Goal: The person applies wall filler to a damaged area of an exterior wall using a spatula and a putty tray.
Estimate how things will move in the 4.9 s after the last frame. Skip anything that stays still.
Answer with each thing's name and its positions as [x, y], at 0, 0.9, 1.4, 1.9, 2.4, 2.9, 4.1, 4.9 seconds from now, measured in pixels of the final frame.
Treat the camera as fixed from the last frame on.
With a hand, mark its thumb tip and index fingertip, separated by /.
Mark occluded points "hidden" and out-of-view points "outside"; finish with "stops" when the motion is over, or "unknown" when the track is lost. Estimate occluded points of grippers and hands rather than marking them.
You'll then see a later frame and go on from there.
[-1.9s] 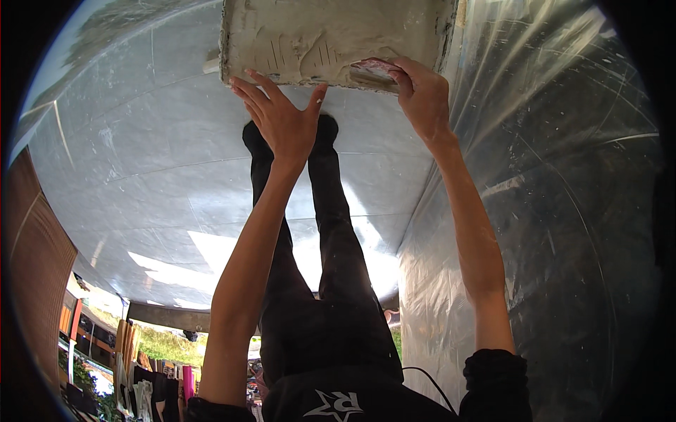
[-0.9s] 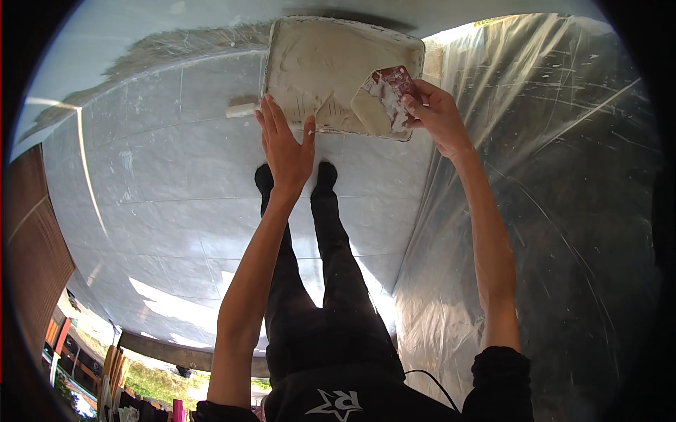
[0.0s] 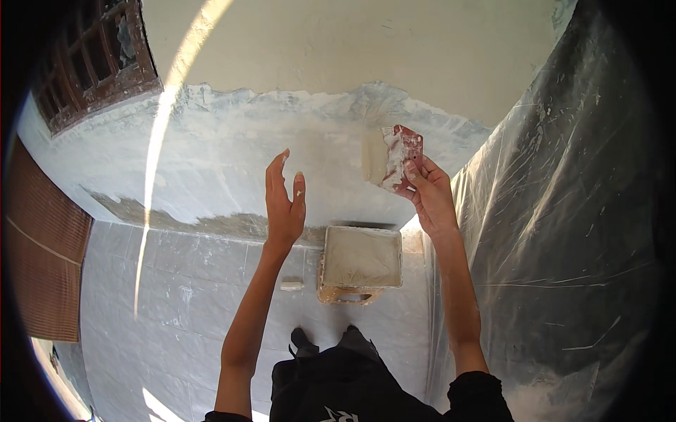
red plastic putty spatula: [394, 158] [358, 104] [355, 101] [353, 107] [349, 127] [360, 97] [377, 92] [410, 98]
left hand: [301, 175]/[286, 153] [298, 145]/[287, 128] [297, 145]/[289, 130] [295, 150]/[289, 137] [300, 141]/[284, 123] [307, 124]/[272, 96] [311, 122]/[276, 90] [318, 120]/[277, 87]
right hand: [407, 162]/[401, 155] [365, 120]/[356, 107] [356, 119]/[349, 110] [355, 125]/[347, 114] [360, 145]/[348, 132] [373, 105]/[375, 94] [389, 103]/[392, 97] [410, 106]/[415, 101]

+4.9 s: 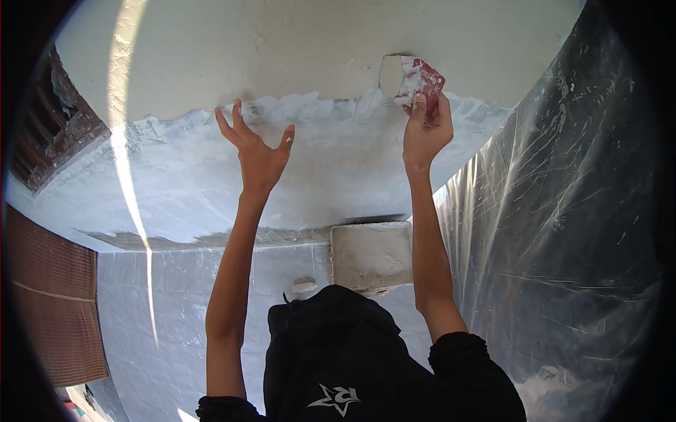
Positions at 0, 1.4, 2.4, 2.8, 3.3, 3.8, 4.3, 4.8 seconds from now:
red plastic putty spatula: [412, 81] [365, 79] [355, 81] [388, 78] [409, 84] [408, 86] [413, 85] [424, 90]
left hand: [297, 127]/[236, 97] [269, 106]/[240, 74] [275, 119]/[245, 91] [276, 120]/[249, 92] [274, 123]/[247, 94] [285, 123]/[261, 93] stops
right hand: [413, 93]/[418, 85] [374, 93]/[380, 85] [381, 93]/[383, 84] [397, 88]/[401, 79] [416, 94]/[416, 87] [414, 97]/[418, 90] [418, 97]/[419, 91] [424, 103]/[426, 97]

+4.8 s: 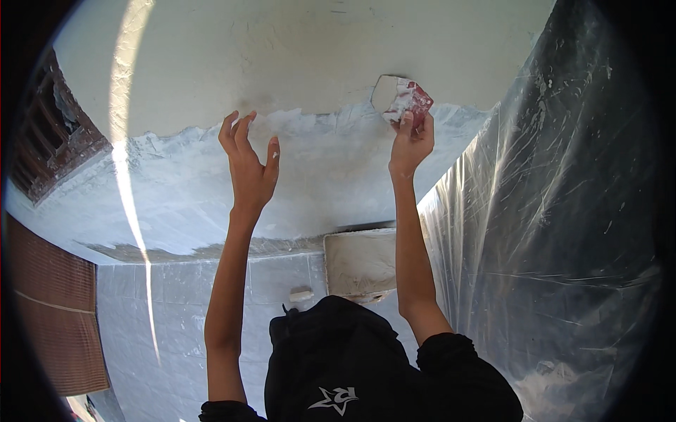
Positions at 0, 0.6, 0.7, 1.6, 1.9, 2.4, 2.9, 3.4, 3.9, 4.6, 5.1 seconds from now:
red plastic putty spatula: [402, 100] [361, 103] [351, 100] [378, 95] [379, 96] [381, 89] [397, 94] [387, 90] [430, 125] [466, 258] [435, 275]
left hand: [276, 138]/[252, 110] [274, 135]/[251, 109] [276, 135]/[254, 109] [275, 125]/[252, 99] [275, 130]/[250, 103] [274, 133]/[250, 107] [278, 132]/[253, 103] [293, 154]/[268, 124] [292, 185]/[264, 158] [326, 286]/[300, 259] [360, 320]/[343, 307]
right hand: [403, 112]/[405, 106] [372, 113]/[375, 106] [366, 111]/[370, 104] [389, 105]/[392, 99] [386, 102]/[390, 95] [392, 99]/[397, 92] [401, 102]/[402, 96] [396, 103]/[400, 94] [442, 140]/[441, 134] [474, 272]/[475, 259] [440, 279]/[440, 275]

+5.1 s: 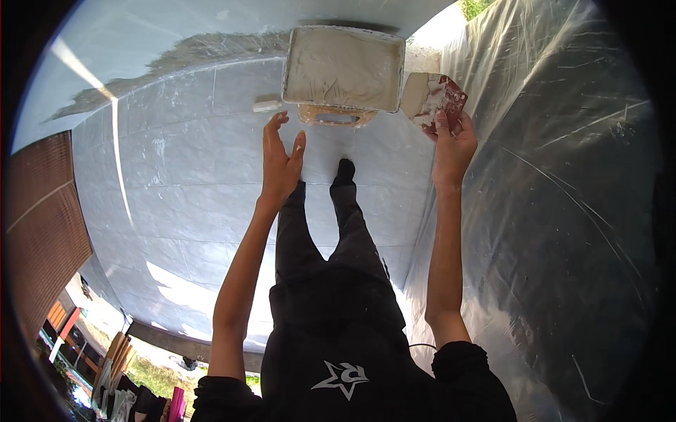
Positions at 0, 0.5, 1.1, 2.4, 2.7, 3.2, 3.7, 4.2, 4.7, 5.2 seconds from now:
red plastic putty spatula: [434, 101] [374, 91] [365, 95] [370, 66] outside hidden hidden hidden hidden hidden
left hand: [301, 135]/[281, 111] [312, 118]/[285, 99] [332, 113]/[288, 90] [308, 91]/[278, 72] [249, 43]/[236, 21] unknown
right hand: [440, 111]/[442, 106] [385, 93]/[385, 87] [376, 98]/[372, 91] [382, 66]/[379, 56] outside unknown

